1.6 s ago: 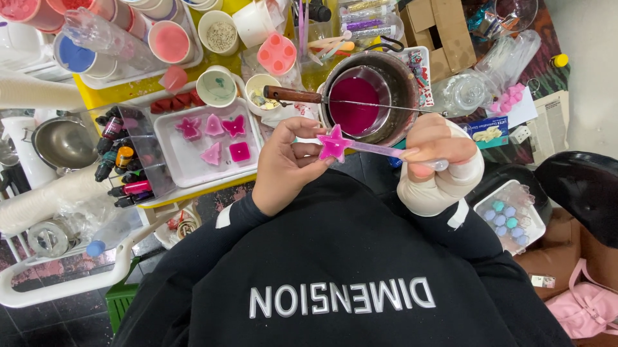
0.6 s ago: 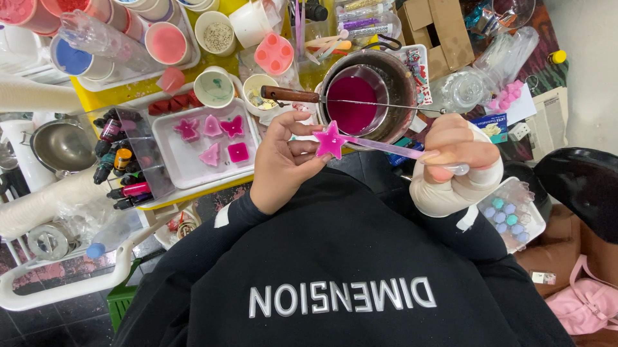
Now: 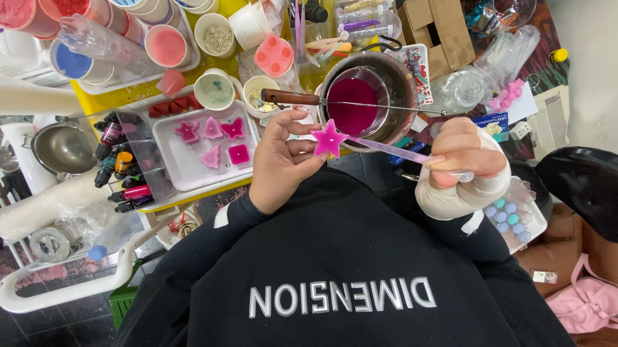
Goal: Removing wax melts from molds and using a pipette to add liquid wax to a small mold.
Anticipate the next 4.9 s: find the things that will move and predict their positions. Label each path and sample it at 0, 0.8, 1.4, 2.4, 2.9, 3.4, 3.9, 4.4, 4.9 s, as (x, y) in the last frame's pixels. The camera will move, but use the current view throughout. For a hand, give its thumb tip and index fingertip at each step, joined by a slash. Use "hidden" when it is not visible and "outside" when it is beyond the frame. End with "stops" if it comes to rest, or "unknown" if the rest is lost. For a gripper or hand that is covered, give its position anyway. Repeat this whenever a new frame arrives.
clear plastic pipette: (411, 156) (409, 157) (425, 110) (381, 93) (382, 93) (392, 91) (425, 90) (441, 127) (425, 131)
right hand: (426, 180)/(447, 159) (420, 183)/(444, 161) (449, 106)/(461, 105) (378, 89)/(387, 86) (377, 92)/(386, 85) (396, 89)/(403, 80) (463, 86)/(459, 84) (506, 139)/(494, 126) (470, 144)/(467, 131)

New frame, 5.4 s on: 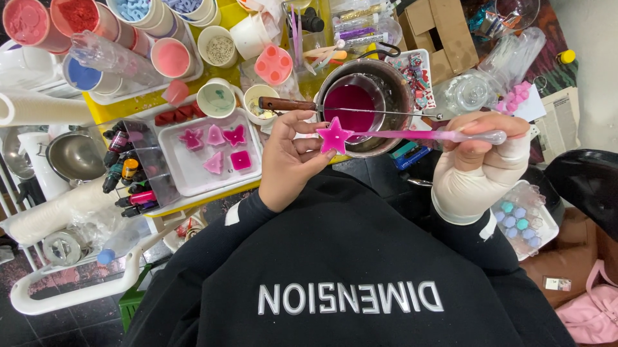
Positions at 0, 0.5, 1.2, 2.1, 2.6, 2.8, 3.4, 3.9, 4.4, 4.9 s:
pink star-shaped mold: (334, 137) (336, 136) (335, 135) (336, 136) (337, 135) (339, 131) (352, 120) stops
clear plastic pipette: (427, 135) (424, 135) (426, 137) (422, 141) (427, 136) (427, 133) (438, 117) stops
left hand: (328, 153)/(311, 113) (331, 152)/(312, 111) (329, 152)/(312, 112) (331, 152)/(312, 111) (331, 151)/(314, 110) (333, 146)/(315, 106) (349, 135)/(342, 106) (351, 139)/(342, 109) stops
right hand: (473, 147)/(474, 133) (466, 144)/(467, 132) (464, 149)/(472, 139) (454, 152)/(467, 139) (461, 152)/(471, 137) (463, 143)/(472, 131) (475, 126)/(480, 118) (472, 127)/(477, 117) (465, 121)/(470, 115) (473, 118)/(476, 116)

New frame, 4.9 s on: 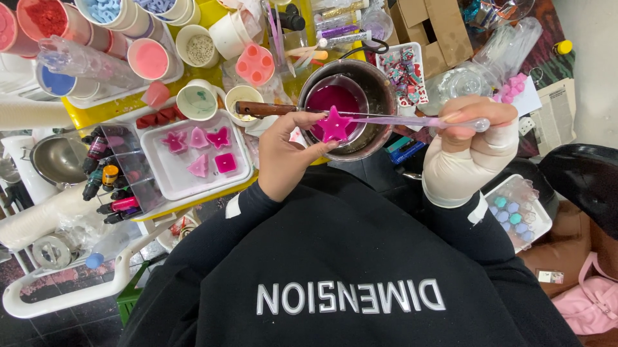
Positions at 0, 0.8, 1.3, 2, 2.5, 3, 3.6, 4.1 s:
clear plastic pipette: (417, 121) (418, 121) (395, 99) (359, 102) (359, 110) (361, 108) (357, 111) (357, 111)
left hand: (333, 145)/(322, 116) (333, 146)/(320, 117) (330, 146)/(318, 119) (324, 150)/(311, 123) stops
right hand: (454, 125)/(458, 122) (466, 132)/(468, 121) (420, 95)/(425, 90) (372, 104)/(378, 93) (372, 112)/(376, 95) (382, 111)/(378, 100) (342, 166)/(337, 130) (331, 172)/(326, 132)

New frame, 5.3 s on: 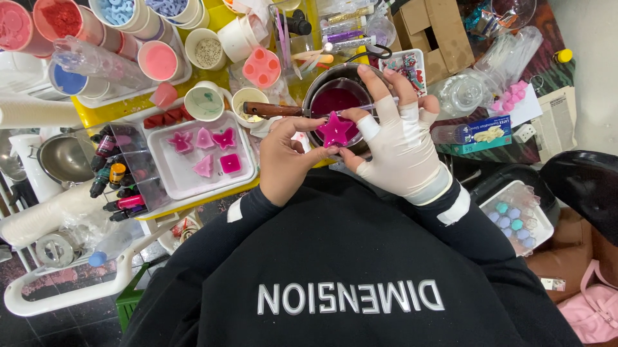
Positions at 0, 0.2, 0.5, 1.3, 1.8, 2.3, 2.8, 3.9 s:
pink star-shaped mold: (335, 130) (336, 131) (336, 130) (335, 133) (325, 140) (284, 172) (226, 197) (165, 178)
left hand: (335, 150)/(323, 123) (336, 151)/(323, 123) (338, 151)/(324, 123) (338, 155)/(324, 122) (286, 139)/(297, 123) (227, 153)/(246, 146) (183, 172)/(195, 161) (139, 197)/(146, 184)
right hand: (345, 151)/(348, 113) (347, 150)/(350, 114) (347, 150)/(352, 116) (347, 153)/(351, 121) (342, 154)/(346, 126) (314, 178)/(313, 151) (272, 191)/(262, 168) (215, 174)/(204, 153)

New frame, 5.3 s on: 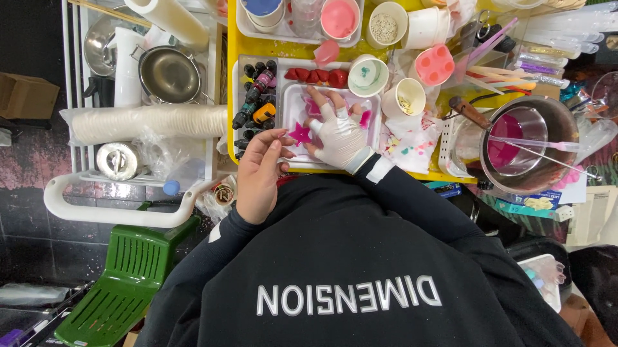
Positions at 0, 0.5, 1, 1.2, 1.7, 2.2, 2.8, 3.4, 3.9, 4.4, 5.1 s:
left hand: (276, 144)/(284, 133) (279, 143)/(287, 132) (306, 139)/(318, 127) (359, 138)/(376, 125) (497, 170)/(505, 133) (486, 157)/(488, 126) (503, 158)/(506, 130) (484, 129)/(484, 106) (467, 114)/(486, 111) (479, 128)/(500, 133) (479, 120)/(508, 148)
right hand: (310, 148)/(311, 128) (313, 151)/(313, 130) (356, 167)/(357, 142) (423, 176)/(432, 155) (508, 170)/(513, 164) (507, 161)/(516, 148) (500, 158)/(505, 154) (493, 163)/(506, 161) (496, 169)/(515, 154) (517, 153)/(528, 152) (521, 152)/(534, 147)

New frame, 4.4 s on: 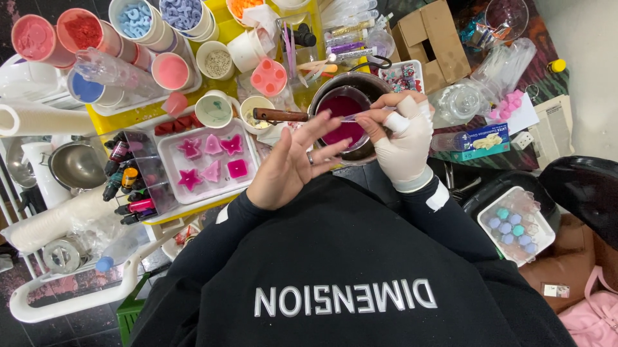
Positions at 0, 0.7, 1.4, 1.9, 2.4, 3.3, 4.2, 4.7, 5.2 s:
left hand: (283, 125)/(330, 113) (280, 118)/(342, 124) (278, 116)/(320, 104) (285, 125)/(307, 95) (334, 154)/(329, 98) (347, 163)/(340, 103) (326, 159)/(314, 116) (325, 163)/(313, 119) (320, 161)/(308, 120)
right hand: (354, 124)/(362, 119) (356, 122)/(364, 112) (345, 151)/(344, 135) (354, 132)/(362, 124) (348, 144)/(346, 132) (351, 143)/(351, 132) (349, 143)/(353, 136) (353, 144)/(348, 133) (352, 146)/(349, 138)

